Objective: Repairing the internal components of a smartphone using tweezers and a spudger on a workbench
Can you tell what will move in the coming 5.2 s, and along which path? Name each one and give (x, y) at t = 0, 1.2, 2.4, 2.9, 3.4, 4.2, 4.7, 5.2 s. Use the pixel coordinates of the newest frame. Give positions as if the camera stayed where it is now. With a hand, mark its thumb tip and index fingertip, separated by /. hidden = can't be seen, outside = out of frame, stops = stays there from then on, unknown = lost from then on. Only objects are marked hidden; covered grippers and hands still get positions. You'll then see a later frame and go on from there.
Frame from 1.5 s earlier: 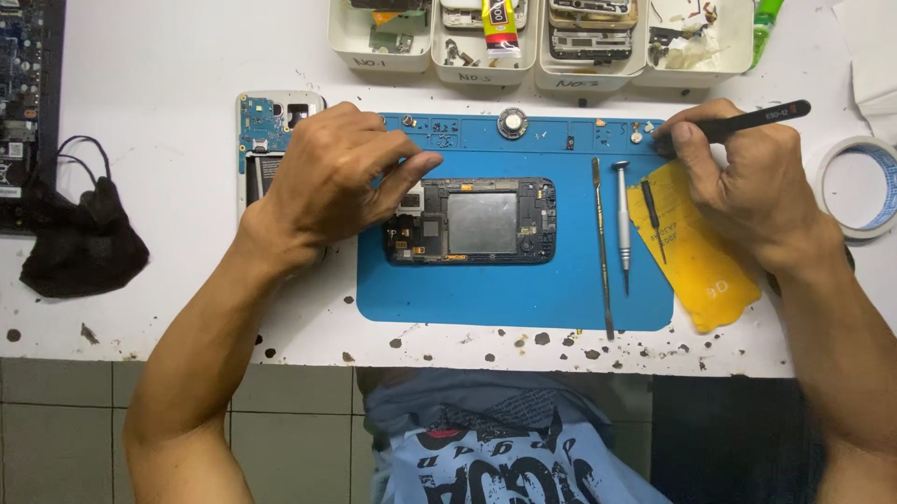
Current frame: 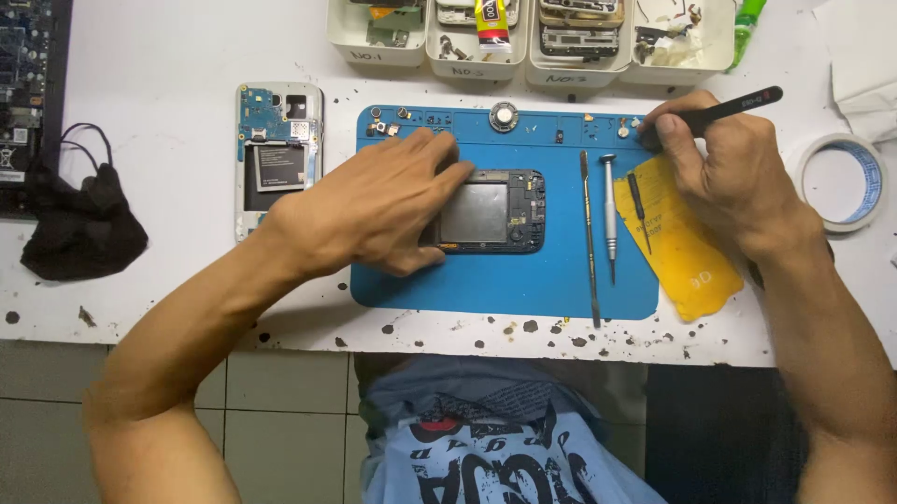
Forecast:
black smartphone frame with metal plate: (462, 211) (500, 245) stops
small white speaker module: hidden (497, 165) (528, 193) stops
left hand: (438, 260)/(456, 179) (487, 248)/(539, 238) (467, 233)/(440, 220) (470, 326)/(488, 305) (465, 319)/(481, 307) (427, 171)/(425, 182) (417, 173)/(415, 174) (410, 183)/(404, 187)

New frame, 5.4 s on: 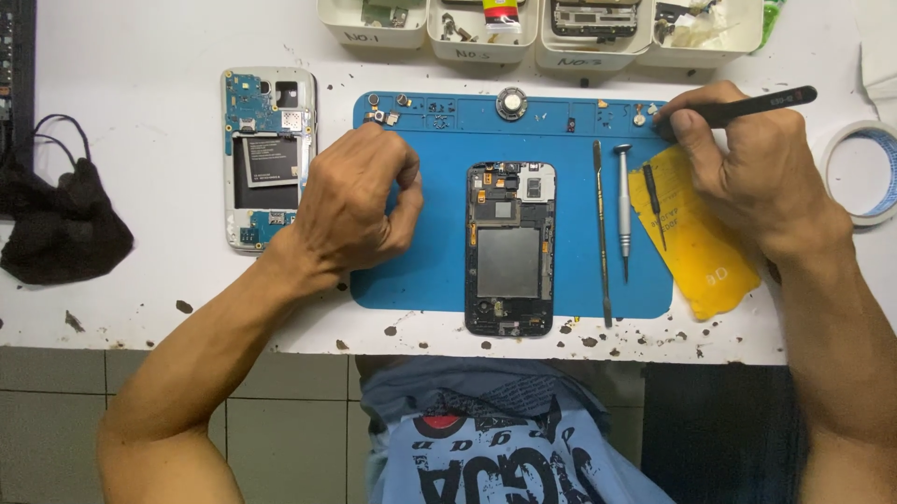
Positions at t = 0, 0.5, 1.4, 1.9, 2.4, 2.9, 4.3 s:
black tweezers: (734, 109) (734, 111) (734, 109) (732, 111) (732, 111) (731, 113) (766, 114)
left hand: (403, 172)/(402, 183) (406, 160)/(414, 166) (394, 159)/(426, 159) (393, 165)/(433, 157) (390, 171)/(435, 154) (385, 169)/(433, 149) (405, 143)/(418, 139)
right hand: (676, 115)/(670, 107) (673, 119)/(671, 106) (678, 113)/(671, 104) (676, 117)/(670, 104) (682, 114)/(670, 108) (675, 115)/(668, 106) (695, 107)/(690, 91)

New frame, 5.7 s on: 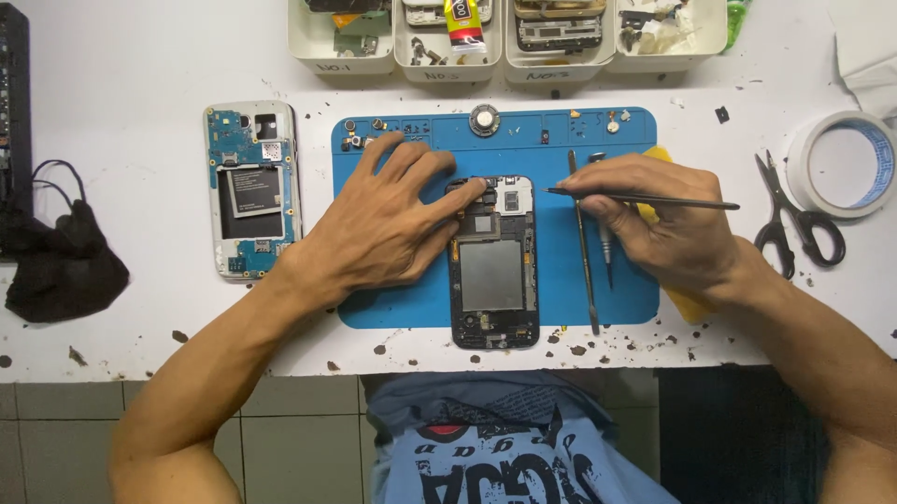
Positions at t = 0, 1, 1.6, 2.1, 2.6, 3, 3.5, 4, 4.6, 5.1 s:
black tweezers: (645, 199) (644, 177) (681, 163) (601, 166) (607, 152) (605, 147) (605, 159) (597, 149) (611, 165) (715, 137)
black smartphone frame with metal plate: (493, 262) (493, 262) (493, 262) (493, 262) (493, 262) (493, 262) (493, 262) (486, 270) (498, 290) (492, 253)
small white speaker module: (514, 196) (514, 196) (514, 196) (514, 196) (514, 196) (514, 196) (514, 196) (501, 204) (488, 229) (526, 198)
left hand: (455, 223)/(481, 181) (498, 235)/(498, 170) (496, 211)/(495, 178) (465, 211)/(457, 184) (469, 223)/(468, 184) (453, 210)/(477, 153) (471, 317)/(441, 262) (476, 313)/(438, 267) (495, 289)/(448, 203) (511, 223)/(498, 209)
right hand: (584, 204)/(573, 186) (591, 184)/(578, 177) (616, 162)/(594, 145) (547, 175)/(539, 153) (559, 165)/(540, 147) (565, 157)/(544, 143) (555, 174)/(550, 172) (557, 165)/(546, 161) (571, 181)/(550, 177) (664, 146)/(642, 112)

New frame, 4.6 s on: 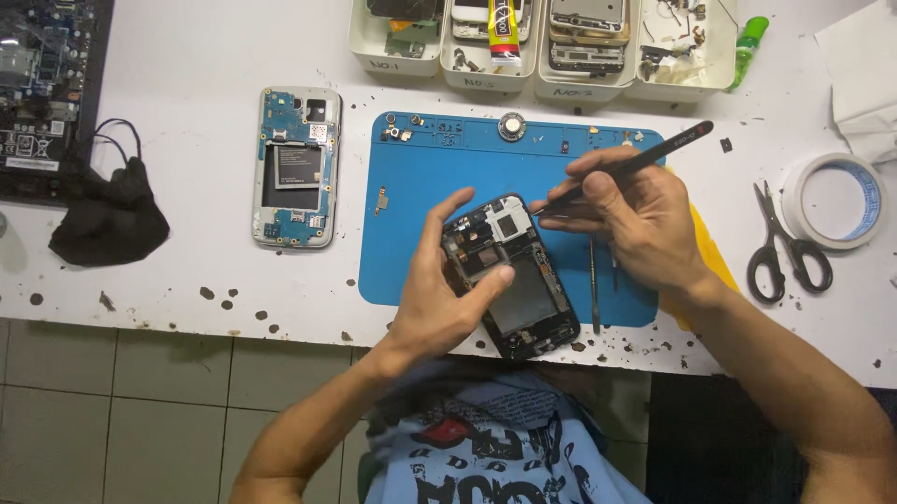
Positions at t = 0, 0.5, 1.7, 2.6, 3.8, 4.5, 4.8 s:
black tweezers: (625, 168) (717, 142) (701, 163) (680, 183) (679, 153) (666, 153) (650, 144)
black smartphone frame with metal plate: (510, 277) (510, 239) (507, 245) stops
small white speaker module: (507, 220) (544, 192) (538, 201) (535, 192) stops
left hand: (510, 270)/(474, 191) (533, 207)/(521, 195) (527, 199)/(535, 191) (526, 190)/(533, 187) (525, 186)/(529, 184) (527, 193)/(527, 188) (527, 191)/(523, 190)
right hand: (589, 179)/(569, 175) (673, 146)/(657, 117) (654, 159)/(639, 156) (613, 181)/(603, 168) (636, 152)/(617, 148) (618, 154)/(609, 153) (624, 145)/(604, 148)

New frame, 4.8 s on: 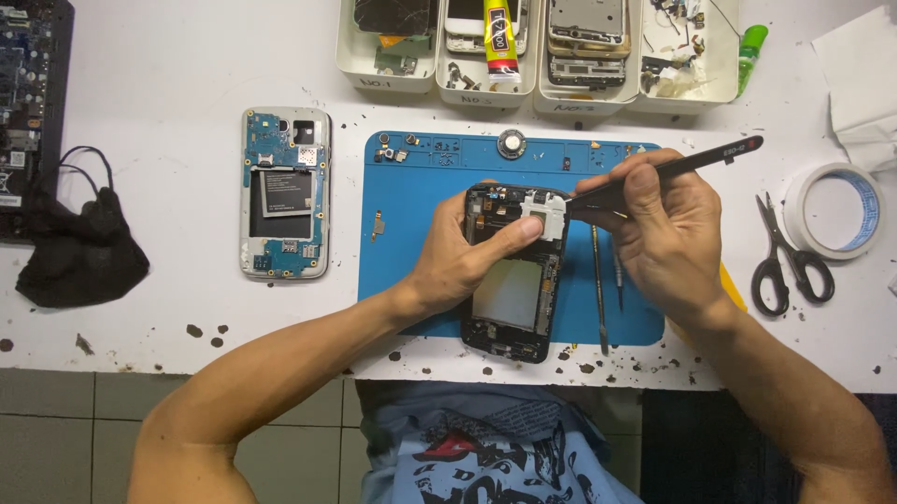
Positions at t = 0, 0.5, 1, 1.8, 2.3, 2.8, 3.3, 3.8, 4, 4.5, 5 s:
black tweezers: (664, 172) (676, 179) (661, 182) (729, 187) (600, 237) (592, 249) (617, 298) (612, 236) (609, 214) (606, 216) (597, 223)
small white speaker module: (544, 216) (545, 216) (546, 215) (549, 215) (556, 216) (555, 213) (572, 231) (566, 220) (564, 212) (551, 226) (554, 207)
left hand: (537, 223)/(531, 218) (529, 222)/(524, 226) (531, 220)/(526, 222) (532, 221)/(524, 225) (546, 227)/(544, 223) (513, 247)/(520, 183) (509, 245)/(510, 179) (503, 245)/(508, 186) (484, 196)/(511, 173) (518, 223)/(523, 198) (475, 173)/(487, 163)
right hand: (638, 172)/(615, 174) (633, 183)/(614, 179) (614, 188)/(595, 188) (688, 182)/(665, 181) (555, 243)/(561, 186) (561, 235)/(569, 190) (583, 246)/(580, 237) (566, 227)/(571, 219) (570, 214)/(571, 221) (558, 237)/(559, 224) (562, 231)/(557, 183)

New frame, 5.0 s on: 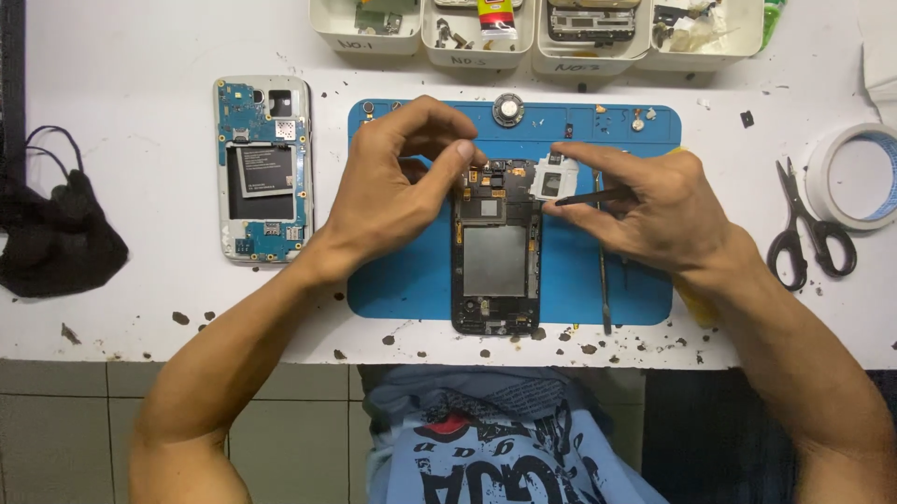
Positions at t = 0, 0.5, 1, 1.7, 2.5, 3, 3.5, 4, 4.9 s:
black tweezers: (600, 196) (570, 201) (561, 196) (556, 194) (591, 173) (562, 190) (591, 179) (595, 180) (584, 195)
small white speaker module: (554, 179) (533, 180) (527, 180) (523, 178) (539, 166) (523, 178) (533, 211) (532, 207) (533, 188)
left hand: (464, 144)/(477, 133) (467, 158)/(486, 137) (469, 170)/(493, 145) (470, 169)/(494, 144) (460, 156)/(484, 136) (462, 184)/(498, 184) (502, 204)/(532, 180) (495, 195)/(519, 165) (499, 189)/(517, 153)
right hand: (562, 206)/(557, 153) (545, 205)/(540, 154) (535, 208)/(539, 162) (528, 202)/(529, 155) (550, 190)/(550, 154) (536, 197)/(531, 161) (548, 195)/(550, 219) (548, 188)/(550, 214) (536, 225)/(534, 172)

